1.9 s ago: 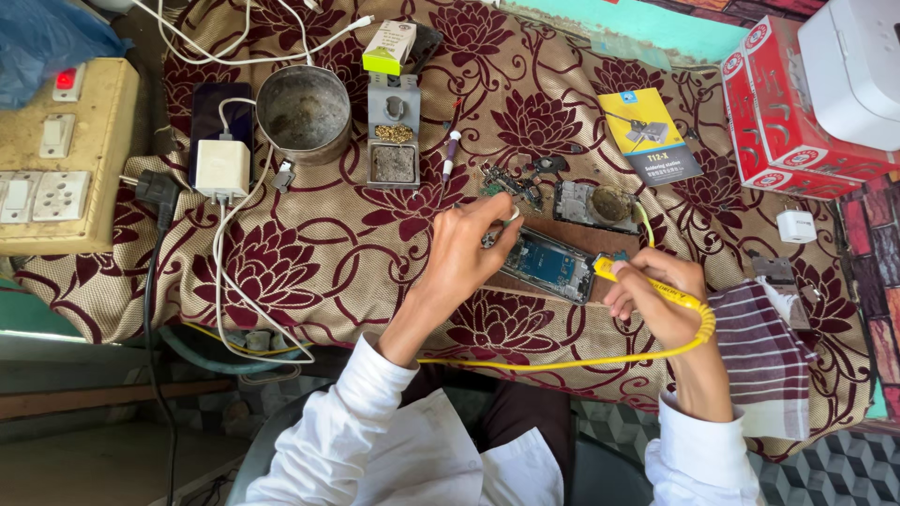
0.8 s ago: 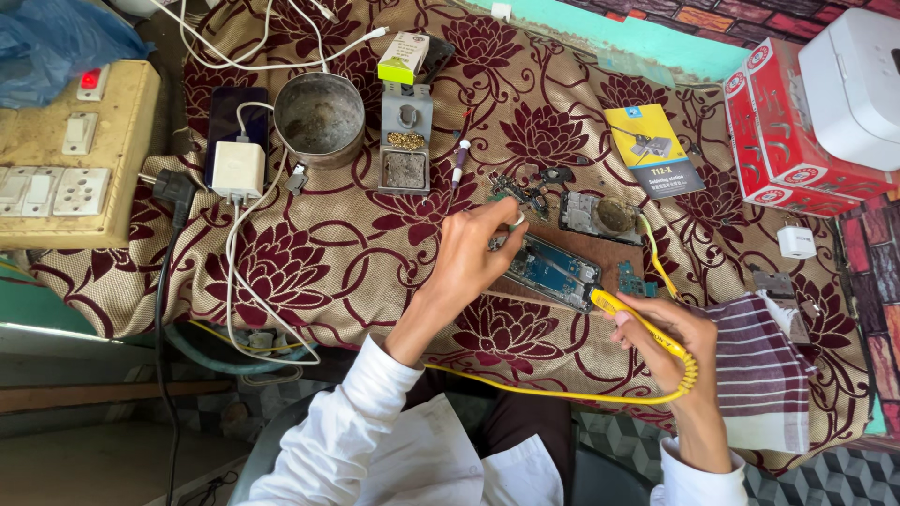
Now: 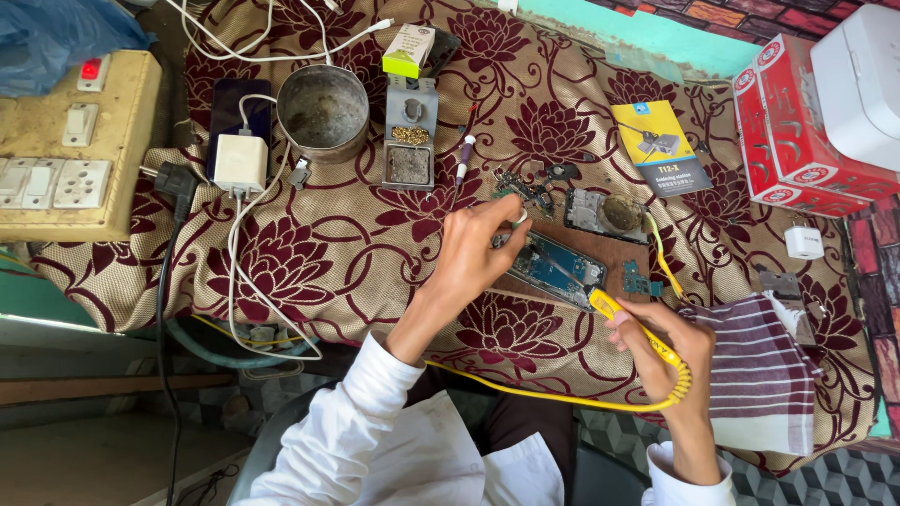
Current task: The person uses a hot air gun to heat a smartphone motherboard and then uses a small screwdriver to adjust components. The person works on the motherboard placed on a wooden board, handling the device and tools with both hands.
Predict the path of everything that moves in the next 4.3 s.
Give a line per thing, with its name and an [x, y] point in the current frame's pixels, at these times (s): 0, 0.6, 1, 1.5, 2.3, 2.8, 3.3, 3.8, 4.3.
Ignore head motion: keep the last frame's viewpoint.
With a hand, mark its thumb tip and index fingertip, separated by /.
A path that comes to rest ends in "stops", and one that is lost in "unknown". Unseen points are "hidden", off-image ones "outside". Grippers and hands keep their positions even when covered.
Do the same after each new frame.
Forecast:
yellow soldering iron: [607, 305] [613, 302] [609, 296] [612, 296] [618, 291] [614, 291] [610, 290] [609, 298] [617, 285]
right hand: [625, 320]/[618, 301] [631, 311]/[620, 307] [626, 306]/[617, 303] [627, 307]/[617, 309] [638, 299]/[623, 301] [634, 301]/[620, 301] [624, 299]/[617, 303] [620, 309]/[613, 310] [636, 291]/[627, 299]

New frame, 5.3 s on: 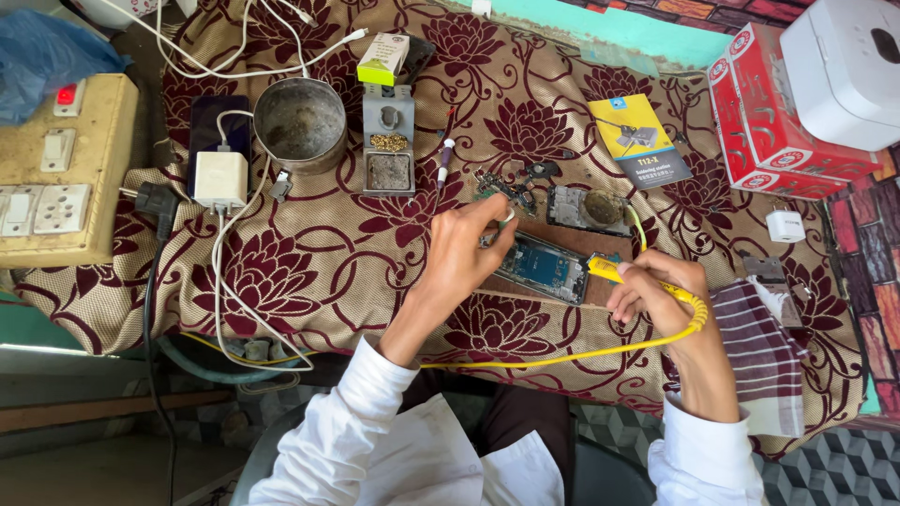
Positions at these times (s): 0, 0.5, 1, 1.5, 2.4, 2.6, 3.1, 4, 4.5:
right hand: [627, 270]/[620, 283] [613, 287]/[608, 286] [609, 274]/[597, 281] [614, 294]/[604, 292] [615, 286]/[609, 303] [613, 280]/[612, 304] [609, 284]/[604, 293] [611, 282]/[606, 287] [627, 275]/[611, 291]

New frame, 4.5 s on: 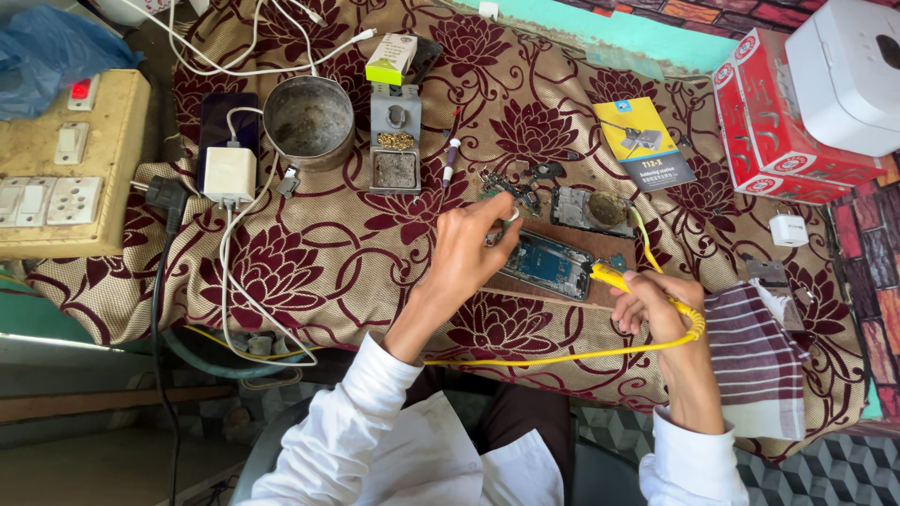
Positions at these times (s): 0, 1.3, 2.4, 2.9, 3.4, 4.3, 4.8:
yellow soldering iron: [610, 277] [598, 318] [587, 336] [587, 343] [584, 339] [585, 344] [593, 337]
right hand: [631, 277]/[616, 293] [615, 327]/[603, 317] [593, 358]/[597, 325] [595, 366]/[597, 333] [589, 360]/[594, 329] [591, 363]/[594, 334] [604, 356]/[609, 331]

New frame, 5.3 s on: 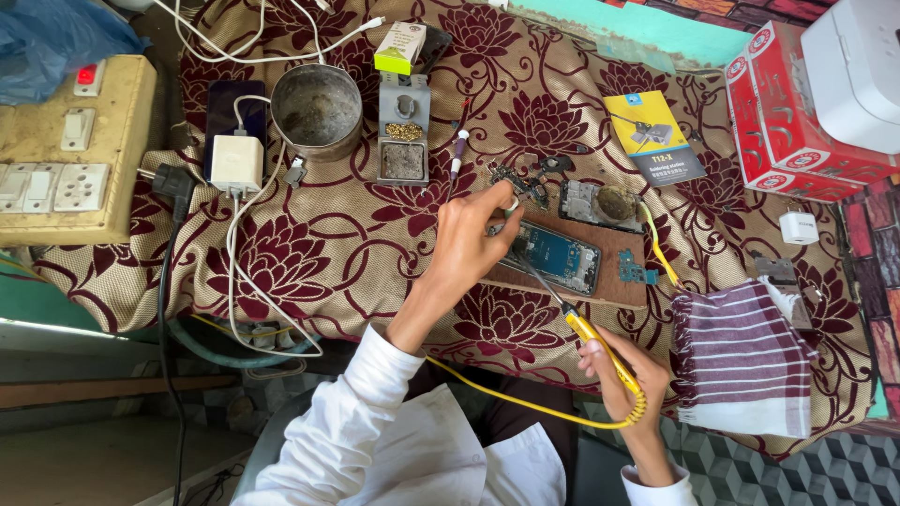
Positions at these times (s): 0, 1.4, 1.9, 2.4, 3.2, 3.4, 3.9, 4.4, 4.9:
yellow soldering iron: [582, 329] [584, 325] [578, 325] [595, 313] [605, 285] [604, 268] [609, 251] stops
right hand: [594, 343]/[594, 321] [597, 341]/[591, 325] [592, 342]/[583, 328] [606, 324]/[601, 310] [618, 288]/[614, 310] [617, 275]/[613, 286] [624, 248]/[622, 272] [633, 253]/[629, 273] [627, 254]/[624, 272]

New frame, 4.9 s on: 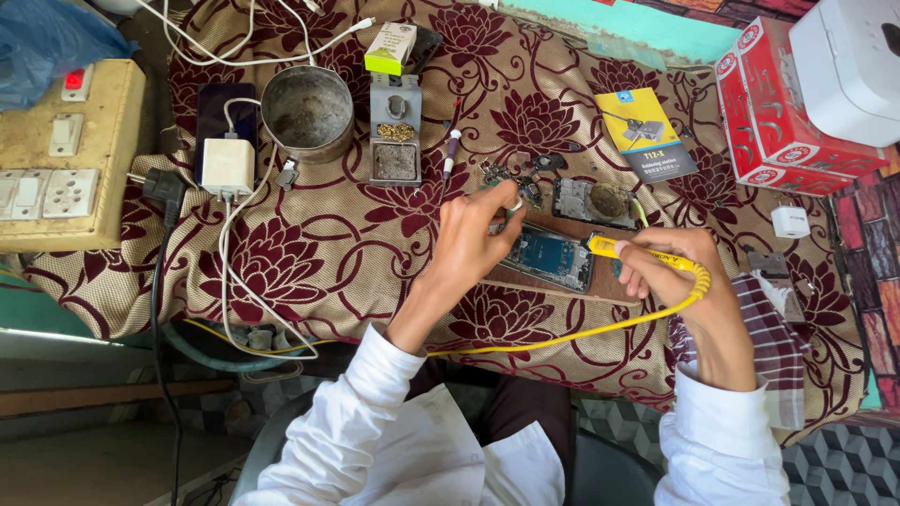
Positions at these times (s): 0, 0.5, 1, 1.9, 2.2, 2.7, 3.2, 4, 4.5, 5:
yellow soldering iron: [607, 247] [610, 249] [588, 252] [613, 282] [606, 290] [587, 296] [578, 310] [608, 279] [603, 280] [599, 280]
right hand: [622, 250]/[619, 267] [628, 242]/[623, 268] [601, 265]/[598, 267] [623, 303]/[626, 271] [622, 299]/[624, 284] [595, 303]/[602, 289] [583, 326]/[586, 312] [628, 284]/[618, 294] [618, 289]/[613, 286] [612, 290]/[607, 292]

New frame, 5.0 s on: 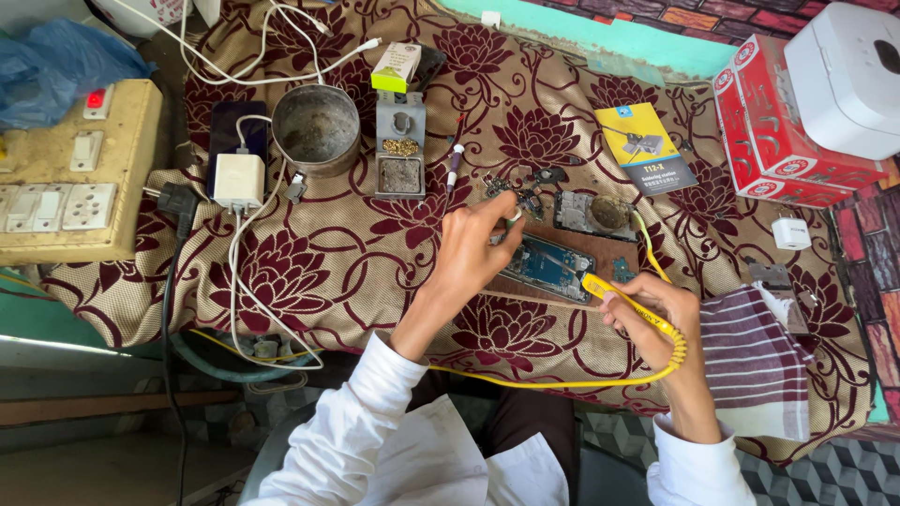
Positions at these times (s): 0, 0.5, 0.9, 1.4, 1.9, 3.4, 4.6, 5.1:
yellow soldering iron: [600, 288] [600, 288] [601, 289] [603, 287] [602, 283] [599, 282] [592, 318] [581, 324]
small green and white screwdriver: [512, 219] [495, 199] [482, 208] [496, 205] [499, 201] [510, 226] [515, 229] [516, 231]
left hand: [520, 221]/[504, 219] [497, 198]/[494, 205] [482, 200]/[467, 209] [494, 197]/[486, 199] [505, 201]/[490, 202] [515, 227]/[503, 231] stops
right hand: [613, 298]/[609, 301] [609, 300]/[606, 299] [611, 301]/[611, 300] [613, 297]/[613, 301] [615, 291]/[611, 297] [607, 295]/[609, 295] [607, 328]/[606, 331] [589, 330]/[594, 337]

